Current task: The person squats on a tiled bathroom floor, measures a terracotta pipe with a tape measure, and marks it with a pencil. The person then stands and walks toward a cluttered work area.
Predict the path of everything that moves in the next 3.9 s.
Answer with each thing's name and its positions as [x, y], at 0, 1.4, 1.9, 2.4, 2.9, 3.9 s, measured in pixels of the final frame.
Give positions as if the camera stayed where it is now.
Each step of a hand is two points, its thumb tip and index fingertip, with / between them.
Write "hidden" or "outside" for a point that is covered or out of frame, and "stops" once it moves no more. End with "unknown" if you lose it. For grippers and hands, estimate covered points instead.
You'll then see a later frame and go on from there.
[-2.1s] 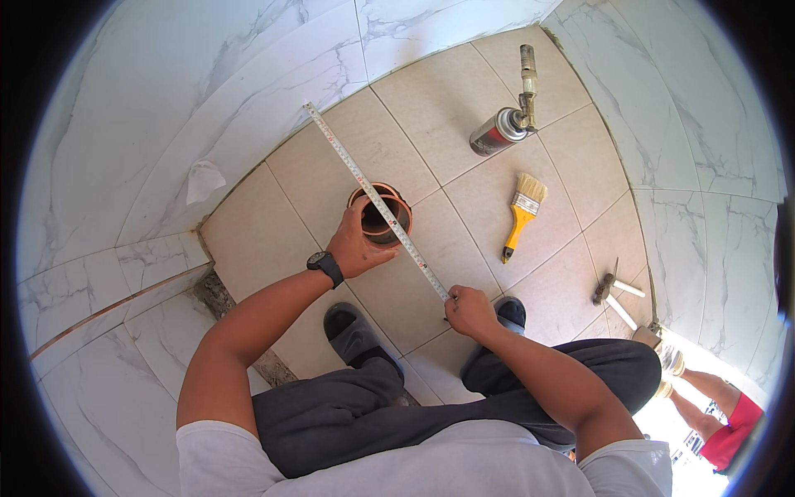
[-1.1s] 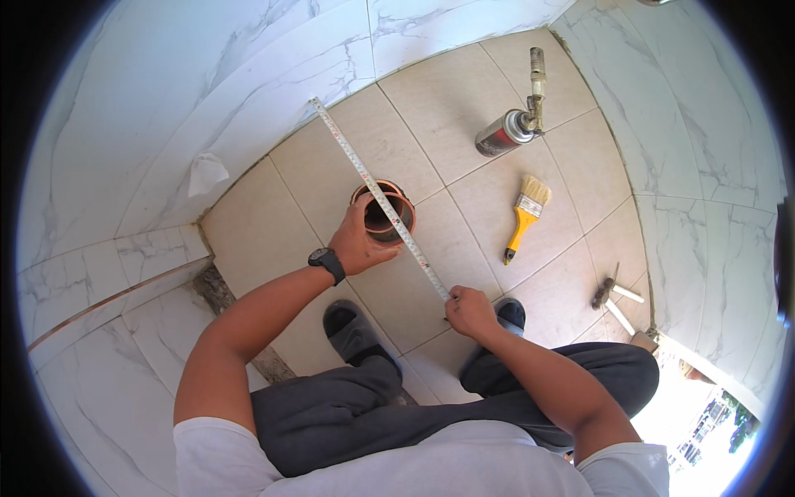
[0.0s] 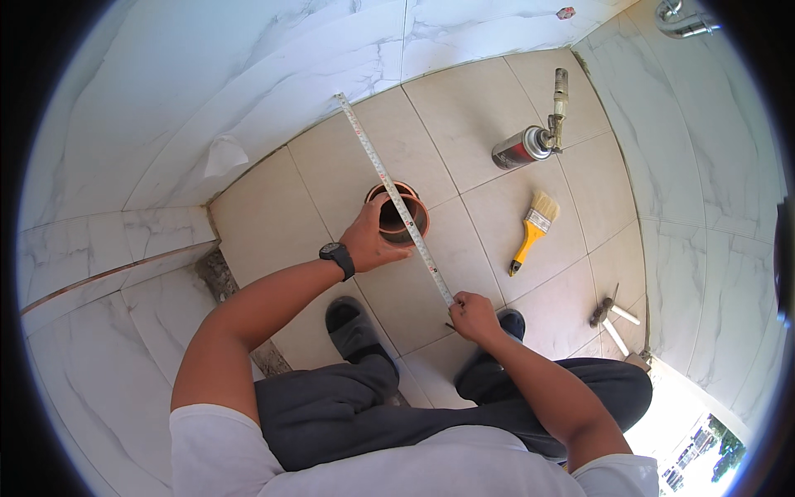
green tape measure: [453, 304] [450, 306] [451, 308] [447, 307] [440, 310] [481, 297]
right hand: [453, 305]/[455, 305] [451, 306]/[453, 308] [451, 306]/[452, 309] [448, 308]/[448, 307] [438, 309]/[442, 306] [457, 251]/[466, 241]

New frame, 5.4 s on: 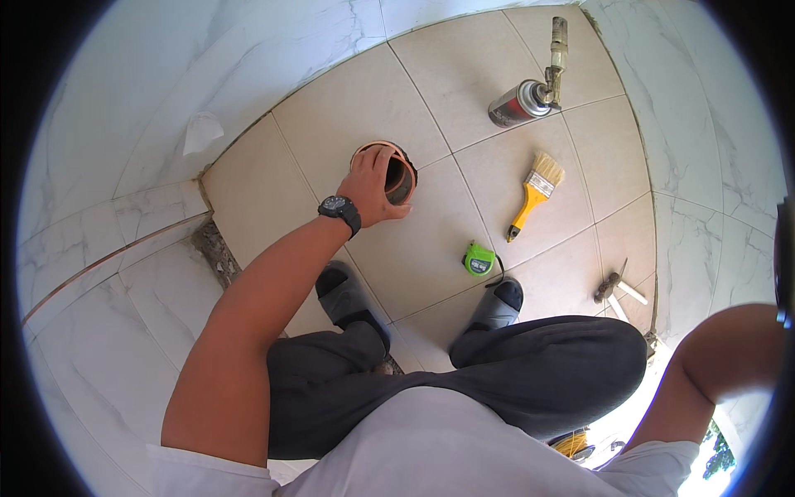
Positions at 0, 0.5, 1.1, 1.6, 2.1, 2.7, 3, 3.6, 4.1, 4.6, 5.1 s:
yellow pencil: hidden hidden [649, 135] [445, 139] [449, 174] [435, 173] stops

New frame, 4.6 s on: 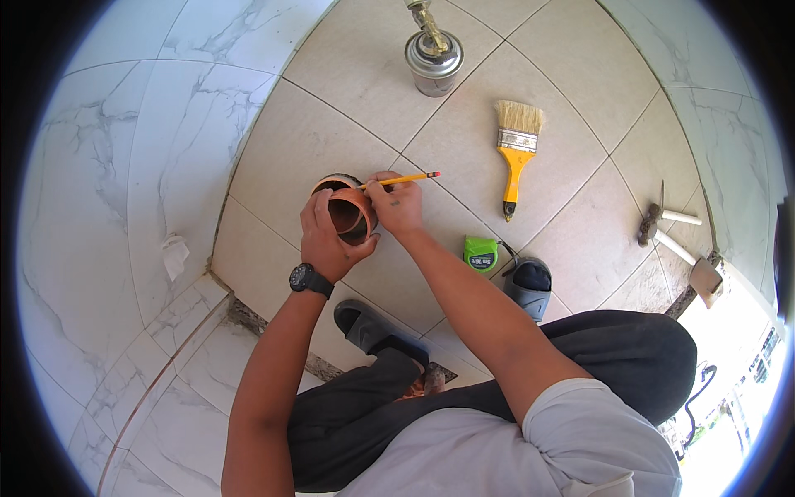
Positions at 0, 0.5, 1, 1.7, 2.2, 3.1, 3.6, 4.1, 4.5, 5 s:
yellow pencil: [397, 180] [398, 178] [392, 175] [389, 171] [381, 169] [379, 170] [385, 161] [338, 216] stops
left hand: [371, 237]/[329, 188] [372, 237]/[331, 187] [376, 236]/[334, 186] [377, 236]/[334, 186] [378, 236]/[335, 188] [378, 236]/[335, 187] [378, 236]/[336, 187] [378, 222]/[336, 177] [375, 219]/[328, 175] [371, 214]/[324, 182]
right hand: [371, 182]/[369, 184] [371, 182]/[370, 184] [366, 186]/[365, 181] [366, 185]/[367, 180] [357, 184]/[366, 182] [361, 186]/[373, 184] [362, 175]/[372, 175] [320, 234]/[312, 183] [318, 248]/[313, 182] [314, 248]/[312, 185]

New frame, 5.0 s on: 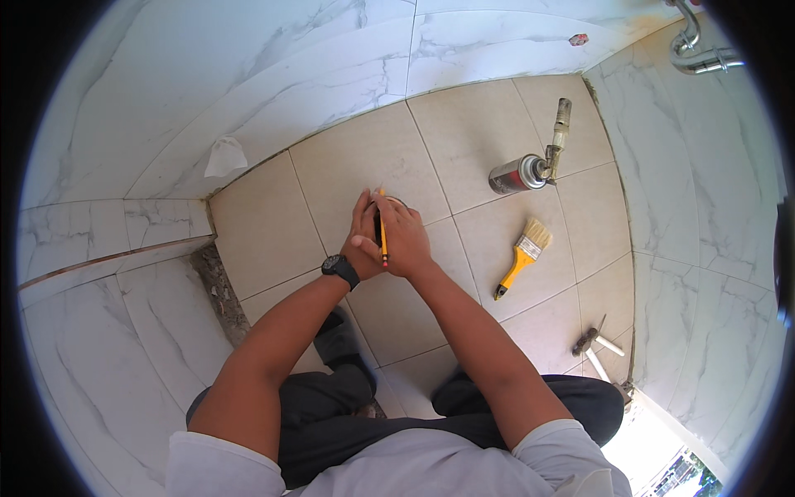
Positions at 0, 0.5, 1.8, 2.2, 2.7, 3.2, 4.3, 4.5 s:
yellow pencil: [383, 229] [377, 226] hidden [356, 273] [361, 266] stops
left hand: [401, 246]/[387, 199] [389, 272]/[386, 204] [342, 154]/[341, 158] [357, 250]/[362, 254] [364, 248]/[370, 253] [370, 253]/[375, 261] [366, 250]/[366, 249] [368, 250]/[367, 249]
right hand: [353, 244]/[379, 195] [345, 246]/[374, 193] [363, 251]/[377, 195] [370, 252]/[380, 194] [372, 226]/[382, 193] stops

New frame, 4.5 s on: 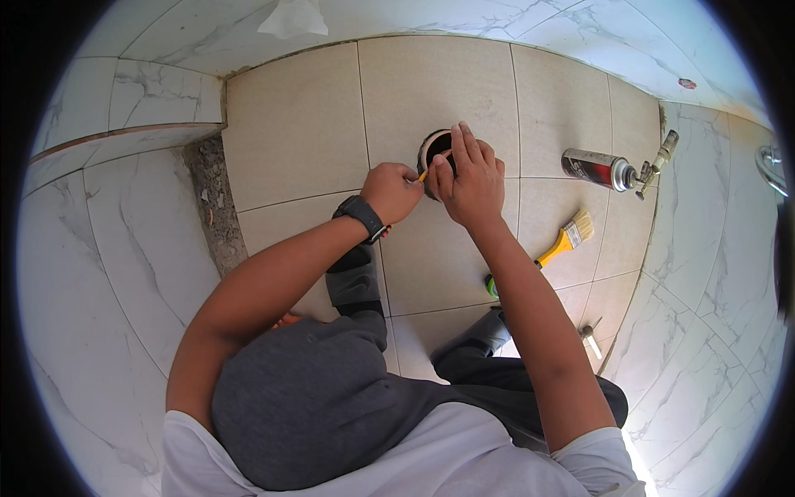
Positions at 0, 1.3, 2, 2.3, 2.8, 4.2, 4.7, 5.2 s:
yellow pencil: [406, 200] [406, 198] [409, 202] [407, 202] [410, 198] [403, 228] [410, 204] [389, 230]
left hand: [419, 184]/[415, 182] [420, 178]/[416, 186] [422, 177]/[419, 184] [420, 183]/[417, 190] [423, 174]/[421, 182] [418, 200]/[410, 200] [423, 185]/[413, 185] [402, 213]/[392, 209]

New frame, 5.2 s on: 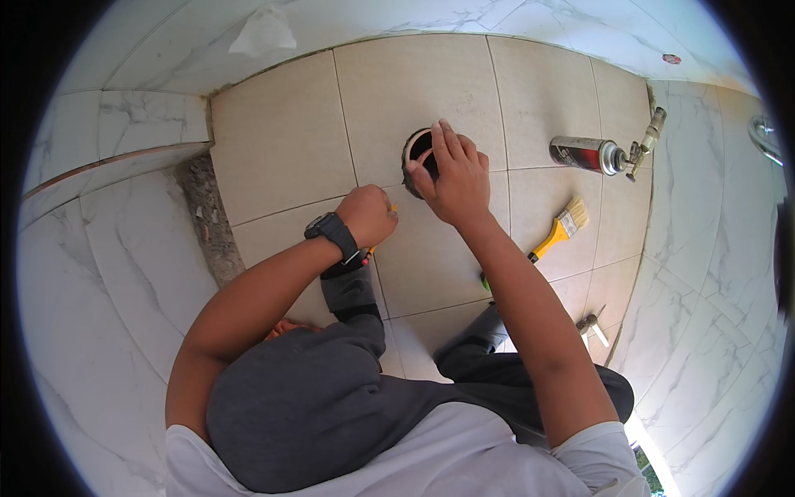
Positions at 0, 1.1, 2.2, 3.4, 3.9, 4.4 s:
short terracotta-colored pipe piece: [436, 169] [585, 265] [587, 260] [587, 260] [587, 260] hidden
yellow pencil: [380, 234] [378, 180] [484, 218] [662, 425] [654, 426] [660, 390]
left hand: [391, 215]/[383, 212] [407, 158]/[399, 165] [512, 218]/[507, 218] [663, 430]/[655, 422] [656, 429]/[649, 423] [659, 394]/[652, 390]
right hand: [413, 169]/[437, 127] [580, 258]/[597, 228] [460, 450]/[450, 449] outside outside outside

